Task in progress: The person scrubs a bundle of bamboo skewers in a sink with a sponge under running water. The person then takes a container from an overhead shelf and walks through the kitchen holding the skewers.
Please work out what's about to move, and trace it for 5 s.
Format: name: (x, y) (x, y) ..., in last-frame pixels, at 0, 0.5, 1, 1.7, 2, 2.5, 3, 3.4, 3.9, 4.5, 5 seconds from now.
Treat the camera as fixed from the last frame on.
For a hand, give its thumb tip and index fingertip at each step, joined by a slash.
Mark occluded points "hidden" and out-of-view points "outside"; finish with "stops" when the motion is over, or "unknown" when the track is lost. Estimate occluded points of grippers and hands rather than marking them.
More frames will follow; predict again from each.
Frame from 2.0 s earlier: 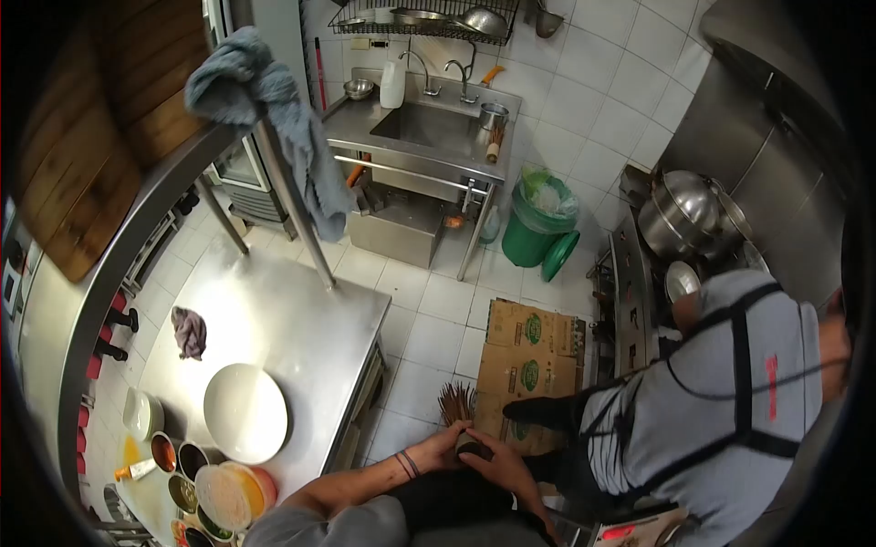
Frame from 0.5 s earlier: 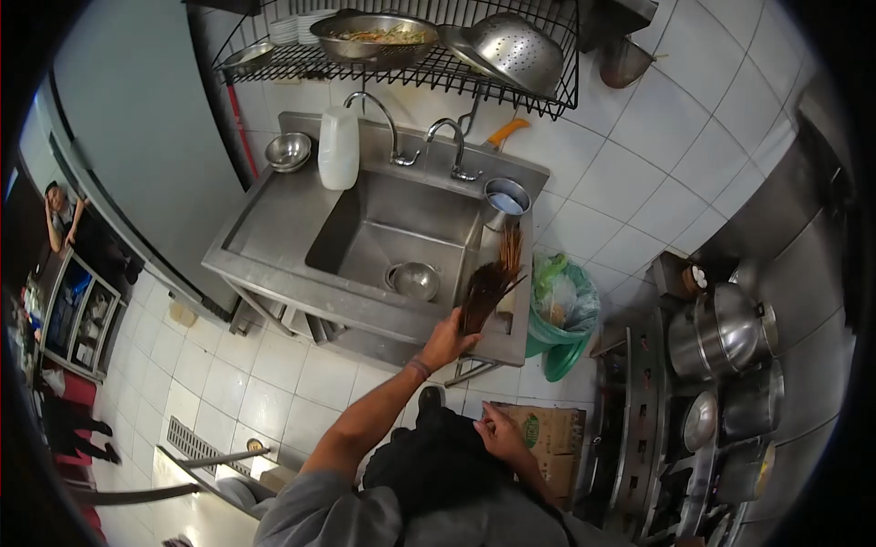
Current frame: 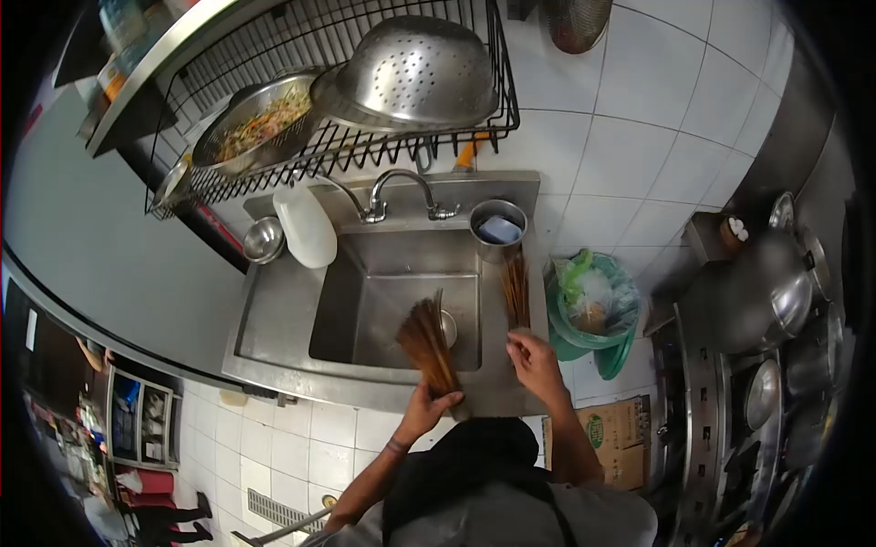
bundle of dark bamboo skewers (wok brush): (434, 360) (383, 352) (346, 346) (351, 356) (351, 362) (362, 359) stops
steel cup: (497, 228) (497, 228) (492, 223) (508, 224) (502, 219) (452, 241) (404, 282) (410, 295) (403, 284) stops
blue and green sponge: (500, 230) (500, 230) (505, 226) (511, 222) (507, 219) (455, 244) (412, 280) (417, 295) (412, 284) stops
left hand: (459, 394)/(451, 379) (386, 369)/(395, 375) (347, 364)/(358, 369) (359, 371)/(372, 372) (360, 377)/(374, 381) stops
right hand: (510, 349)/(512, 338) (461, 217)/(456, 202) (467, 231)/(464, 226) (529, 226)/(528, 226) (521, 223)/(523, 230) (470, 246)/(475, 243) (418, 280)/(422, 279) (423, 294)/(427, 291) (419, 285)/(426, 279) stops

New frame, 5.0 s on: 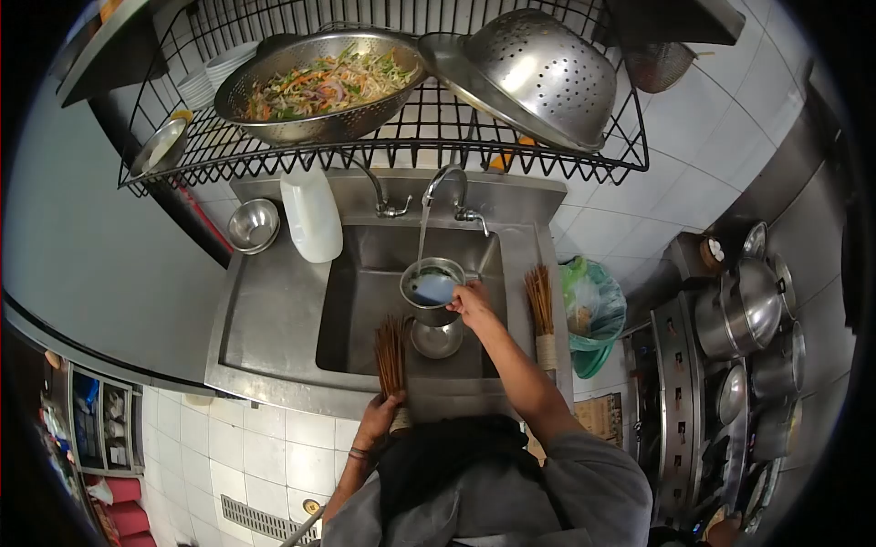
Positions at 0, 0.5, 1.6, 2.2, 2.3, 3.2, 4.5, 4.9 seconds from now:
bundle of dark bamboo skewers (wok brush): (393, 368) (395, 368) (397, 360) (435, 310) (438, 303) (446, 311) (435, 307) (432, 323)
steel cup: (433, 290) (512, 252) (522, 233) stops
blue and green sponge: (435, 287) (514, 255) (514, 227) (429, 326) (430, 328) (445, 323) (457, 336) (469, 332)
left hand: (400, 392)/(398, 395) (402, 393)/(402, 398) (400, 384)/(402, 388) (430, 327)/(444, 327) (431, 324)/(446, 323) (429, 320)/(446, 324) (431, 320)/(443, 326) (431, 330)/(440, 331)
right hand: (451, 290)/(460, 284) (534, 261)/(543, 257) (516, 237)/(519, 213) (430, 333)/(419, 315) (434, 335)/(425, 322) (442, 329)/(440, 321) (452, 339)/(451, 328) (464, 337)/(467, 325)

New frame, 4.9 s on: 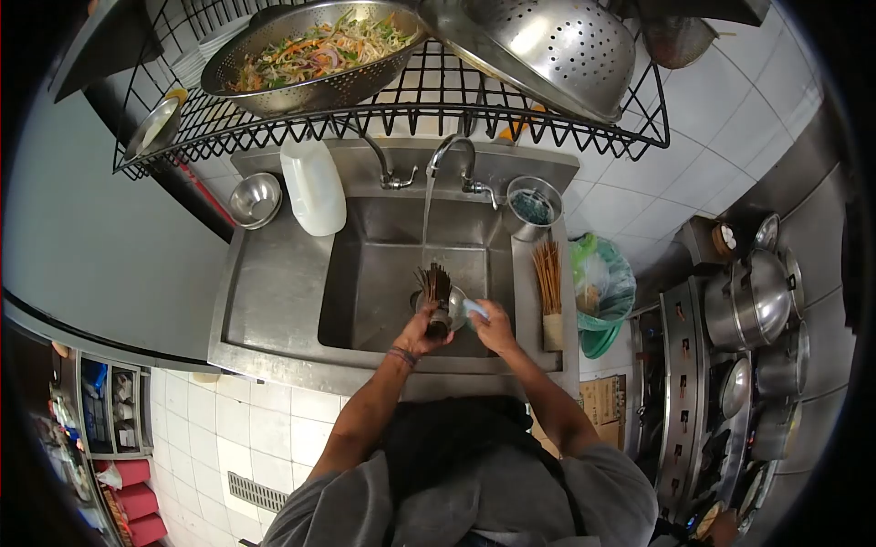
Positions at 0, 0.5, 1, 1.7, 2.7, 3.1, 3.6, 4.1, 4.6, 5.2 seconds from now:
bundle of dark bamboo skewers (wok brush): (437, 298) (454, 318) (438, 318) (443, 315) (436, 314) (436, 315) (439, 305) (426, 296) (431, 304) (427, 315)
blue and green sponge: (475, 309) (471, 278) (439, 292) (457, 270) (427, 302) (457, 266) (420, 312) (491, 234) (424, 238) (480, 261)
left hand: (436, 306)/(445, 307) (444, 344)/(450, 342) (436, 344)/(439, 345) (442, 360)/(439, 347) (428, 352)/(414, 329) (418, 356)/(409, 337) (417, 351)/(407, 331) (417, 337)/(399, 320) (424, 338)/(411, 323) (417, 359)/(402, 344)
right hand: (469, 313)/(472, 302) (475, 280)/(474, 270) (444, 299)/(440, 288) (461, 274)/(457, 265) (435, 305)/(432, 298) (456, 275)/(463, 260) (425, 318)/(421, 305) (481, 241)/(493, 228) (427, 233)/(421, 228) (476, 268)/(477, 255)

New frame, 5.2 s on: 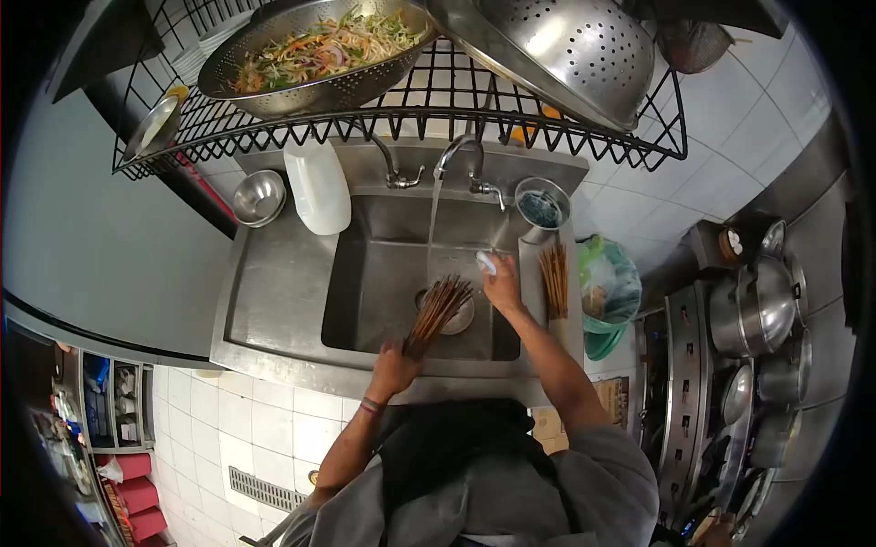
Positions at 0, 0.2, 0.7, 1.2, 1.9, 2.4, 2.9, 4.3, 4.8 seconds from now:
bundle of dark bamboo skewers (wok brush): (433, 319) (432, 337) (434, 341) (438, 339) (439, 335) (437, 337) (432, 345) (434, 351) (431, 356)
blue and green sponge: (487, 264) (433, 322) (453, 306) (472, 289) (423, 350) (423, 347) (461, 308) (451, 319) (447, 327)
left hand: (421, 362)/(407, 347) (425, 370)/(414, 354) (423, 374)/(411, 362) (424, 375)/(410, 361) (424, 375)/(412, 361) (426, 368)/(414, 359) (427, 379)/(410, 365) stops
right hand: (483, 270)/(483, 257) (432, 331)/(430, 312) (450, 316)/(453, 298) (466, 299)/(471, 282) (426, 354)/(421, 335) (425, 352)/(420, 337) (459, 316)/(465, 298) (452, 324)/(446, 316) (448, 332)/(441, 323)

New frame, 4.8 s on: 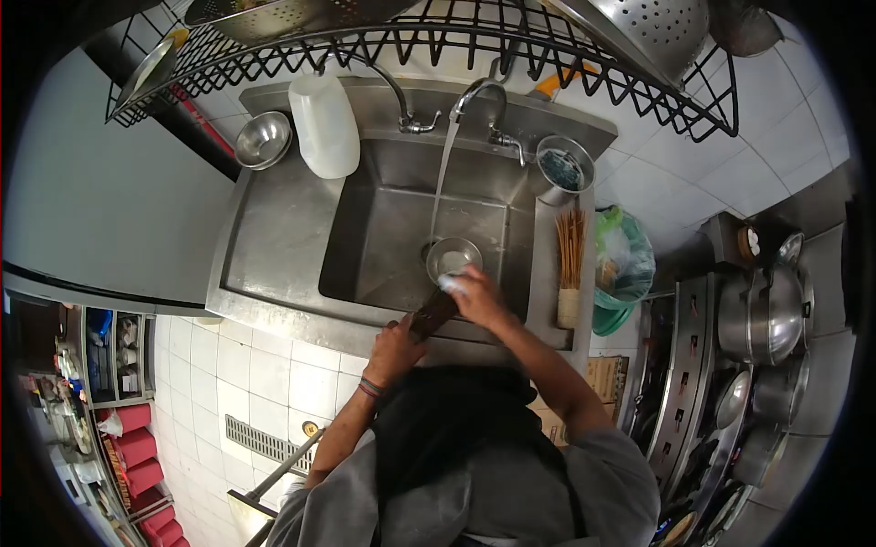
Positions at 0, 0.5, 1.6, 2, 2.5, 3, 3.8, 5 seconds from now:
bundle of dark bamboo skewers (wok brush): (431, 315) (431, 312) (442, 307) (432, 312) (429, 314) (427, 317) (445, 302) (417, 322)
blue and green sponge: (452, 284) (456, 283) (475, 269) (452, 282) (449, 282) (442, 284) (460, 259) (418, 302)
left hand: (422, 344)/(411, 317) (417, 343)/(406, 327) (417, 339)/(410, 318) (408, 339)/(405, 318) (406, 345)/(401, 325) (398, 345)/(398, 329) (414, 331)/(420, 310) (402, 333)/(404, 319)
right hand: (452, 290)/(446, 280) (457, 291)/(452, 281) (477, 275)/(477, 265) (451, 289)/(449, 278) (449, 288)/(445, 278) (443, 291)/(441, 280) (459, 269)/(458, 250) (420, 305)/(415, 290)

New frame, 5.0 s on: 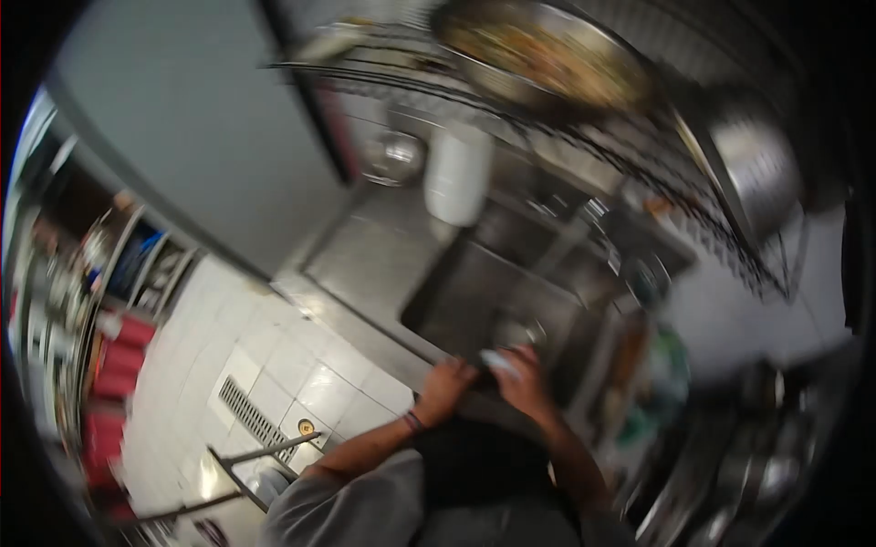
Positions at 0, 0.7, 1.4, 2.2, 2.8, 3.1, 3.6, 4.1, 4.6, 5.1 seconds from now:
bundle of dark bamboo skewers (wok brush): (482, 379) (492, 374) (522, 343) (520, 328) (507, 336) (502, 338) (500, 349) (509, 349) stops
blue and green sponge: (500, 362) (515, 359) (559, 356) (540, 347) (635, 276) (638, 274) (520, 338) (535, 328) (548, 332) (554, 329)
left hand: (465, 383)/(471, 371) (466, 392)/(465, 378) (491, 389)/(484, 376) (542, 328)/(534, 306) (520, 351)/(506, 322) (503, 352)/(493, 325) (502, 362)/(498, 343) (509, 362)/(499, 338) (504, 364)/(502, 345) (501, 362)/(498, 342)
right hand: (500, 366)/(501, 352) (511, 366)/(515, 352) (576, 349)/(561, 344) (519, 362)/(531, 329) (630, 289)/(634, 268) (637, 286)/(642, 268) (513, 345)/(521, 326) (535, 334)/(538, 324) (545, 334)/(550, 334) (549, 334)/(555, 326)

